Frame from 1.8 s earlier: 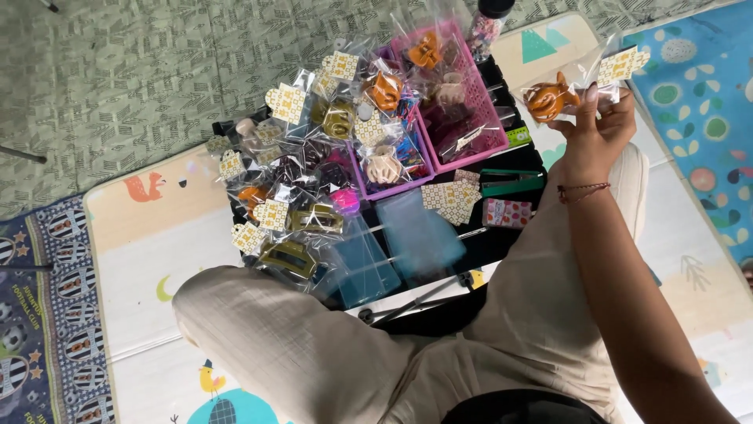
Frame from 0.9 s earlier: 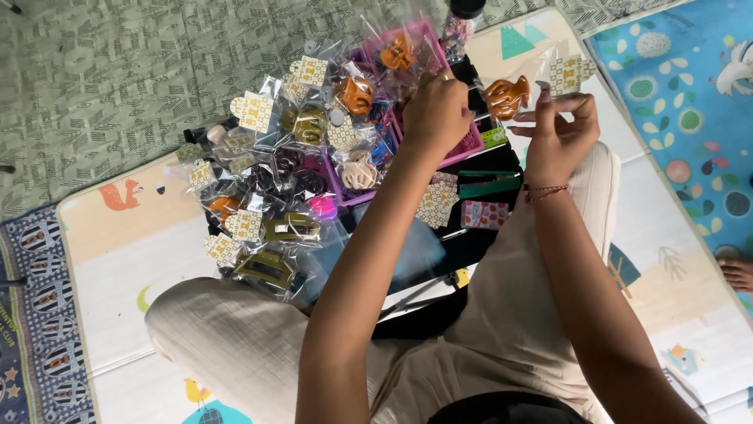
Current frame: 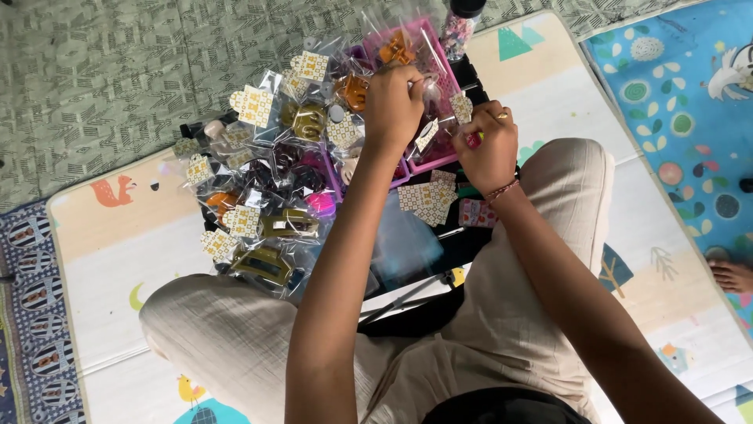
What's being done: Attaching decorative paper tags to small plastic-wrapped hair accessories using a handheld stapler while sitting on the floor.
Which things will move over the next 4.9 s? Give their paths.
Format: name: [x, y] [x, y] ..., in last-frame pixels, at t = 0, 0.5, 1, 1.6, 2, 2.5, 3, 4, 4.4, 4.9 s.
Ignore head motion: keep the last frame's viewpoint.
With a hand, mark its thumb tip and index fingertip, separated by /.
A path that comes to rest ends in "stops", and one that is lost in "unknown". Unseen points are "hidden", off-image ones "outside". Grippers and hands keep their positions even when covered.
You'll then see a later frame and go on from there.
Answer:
bagged orange hair claw with tag: [454, 125] [456, 126] [448, 129] [435, 123] stops
bagged dark maroon hair claw: hidden [419, 93] [416, 96] [409, 66] [393, 216] [398, 245] [393, 241] [377, 242] stops
left hand: [414, 88]/[422, 94] [433, 79]/[437, 80] [415, 93]/[424, 76] [393, 57]/[396, 26] [380, 197]/[386, 177] [378, 235]/[352, 200] [377, 222]/[376, 209] [358, 212]/[361, 210] [354, 212]/[356, 209] [354, 210]/[355, 206]
right hand: [463, 136]/[468, 138] [450, 127]/[470, 134] [450, 141]/[459, 139] [458, 121]/[477, 103] [451, 169]/[450, 153] [390, 246]/[391, 234] [398, 212]/[389, 216] [388, 208]/[389, 226] [386, 207]/[382, 211] [395, 204]/[389, 192]

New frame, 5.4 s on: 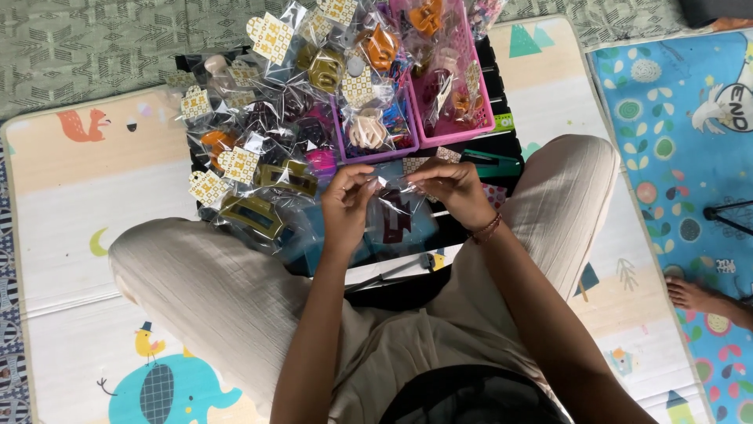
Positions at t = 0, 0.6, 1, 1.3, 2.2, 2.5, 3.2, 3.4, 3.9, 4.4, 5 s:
bagged dark maroon hair claw: [395, 218] [397, 216] [395, 220] [397, 223] [392, 223] [392, 223] [395, 227] [395, 227] [394, 227] [395, 227] [407, 231]
gold patterned paper tag: hidden hidden hidden hidden [435, 169] [434, 166] [437, 164] [436, 167] [439, 167] [445, 159] [421, 186]
left hand: [375, 181]/[376, 173] [380, 185]/[384, 182] [387, 189]/[372, 177] [396, 195]/[390, 186] [388, 192]/[386, 191] [388, 193]/[386, 199] [391, 195]/[386, 207] [393, 195]/[386, 208] [391, 195]/[384, 209] [391, 196]/[384, 209] [407, 201]/[406, 209]
right hand: [417, 183]/[412, 177] [416, 186]/[411, 177] [410, 192]/[409, 165] [409, 196]/[408, 167] [436, 171]/[451, 155] [435, 167]/[452, 155] [448, 159]/[452, 147] [448, 159]/[449, 151] [453, 154]/[457, 155] [464, 143]/[465, 154] [429, 166]/[436, 175]

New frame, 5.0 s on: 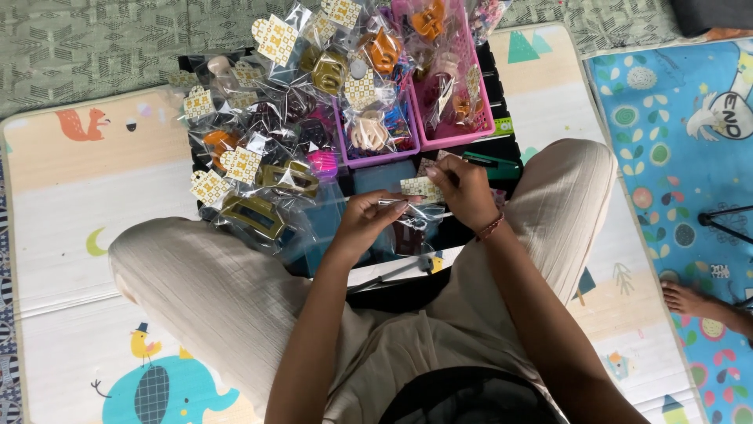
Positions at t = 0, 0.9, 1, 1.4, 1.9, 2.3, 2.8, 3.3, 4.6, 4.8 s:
gold patterned paper tag: [421, 188] [418, 182] [418, 184] [422, 193] [427, 204] [436, 182] [441, 178] [443, 166] [413, 183] [408, 186]
left hand: [408, 203]/[407, 211] [398, 197]/[393, 211] [399, 199]/[393, 212] [402, 202]/[399, 214] [405, 207]/[407, 213] [402, 199]/[405, 205] [408, 198]/[408, 207] [396, 197]/[399, 199] [391, 193]/[391, 196] [390, 192]/[390, 196]
right hand: [429, 168]/[435, 178] [427, 184]/[426, 196] [430, 186]/[422, 193] [427, 199]/[426, 186] [426, 211]/[419, 194] [431, 184]/[437, 175] [433, 178]/[441, 171] [438, 167]/[439, 156] [406, 193]/[416, 177] [403, 195]/[411, 181]

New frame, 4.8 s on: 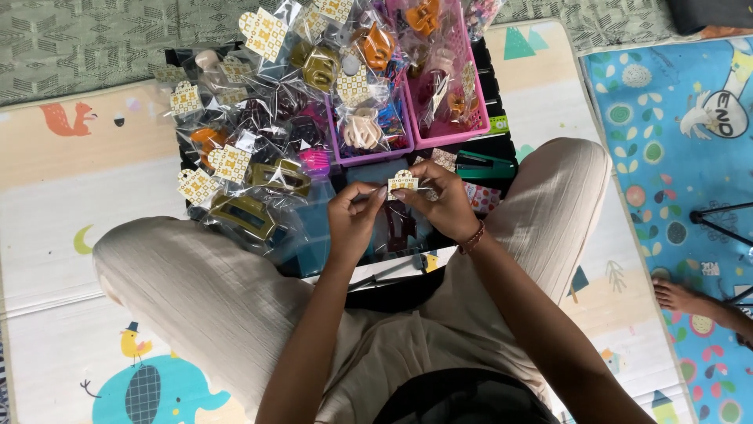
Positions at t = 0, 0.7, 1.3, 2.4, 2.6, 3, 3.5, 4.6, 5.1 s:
gold patterned paper tag: [402, 184] [400, 187] [388, 184] stops
right hand: [397, 193]/[405, 179] [393, 199]/[400, 177] [405, 190]/[405, 178] [405, 189]/[404, 177] [402, 191]/[404, 179] [399, 194]/[402, 186] [399, 191]/[401, 187] [481, 175]/[485, 146] [479, 169]/[487, 146]

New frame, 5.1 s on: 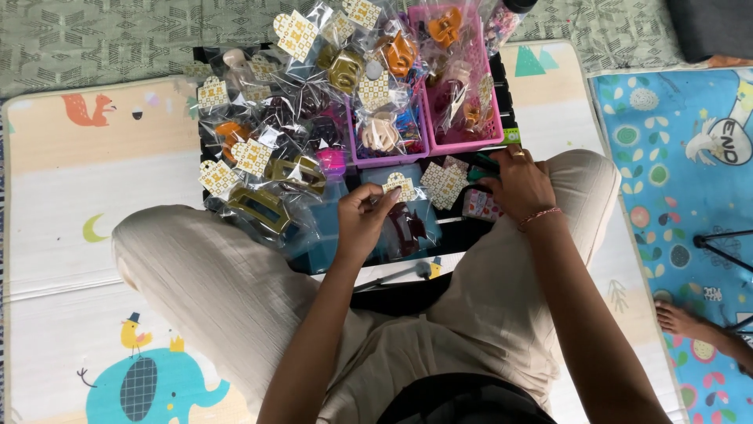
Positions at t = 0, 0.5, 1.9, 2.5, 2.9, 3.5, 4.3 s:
gold patterned paper tag: [399, 187] [398, 186] [408, 198] stops
green handheld stapler: [484, 171] [507, 159] [439, 209] [436, 210] [436, 209] [495, 169] [457, 188]
right hand: [485, 184]/[493, 162] [511, 160]/[511, 146] [419, 224]/[427, 199] [418, 221]/[426, 202] [418, 219]/[428, 201] [474, 176]/[488, 151] [454, 189]/[438, 176]

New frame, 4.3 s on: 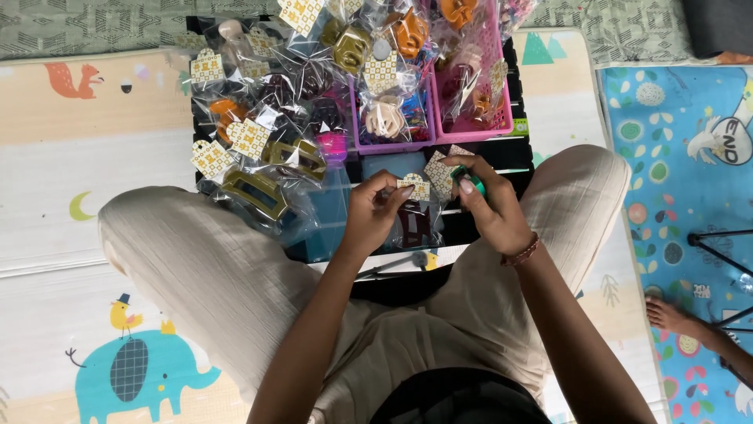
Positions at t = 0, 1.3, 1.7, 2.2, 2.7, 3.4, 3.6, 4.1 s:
green handheld stapler: [468, 183] [452, 203] [458, 202] [465, 199] [470, 196] stops
right hand: [464, 183]/[447, 168] [432, 194]/[435, 182] [427, 203]/[434, 183] [431, 204]/[442, 178] [430, 198]/[447, 171] [429, 194]/[451, 166] [428, 195]/[447, 166] [424, 196]/[444, 169]

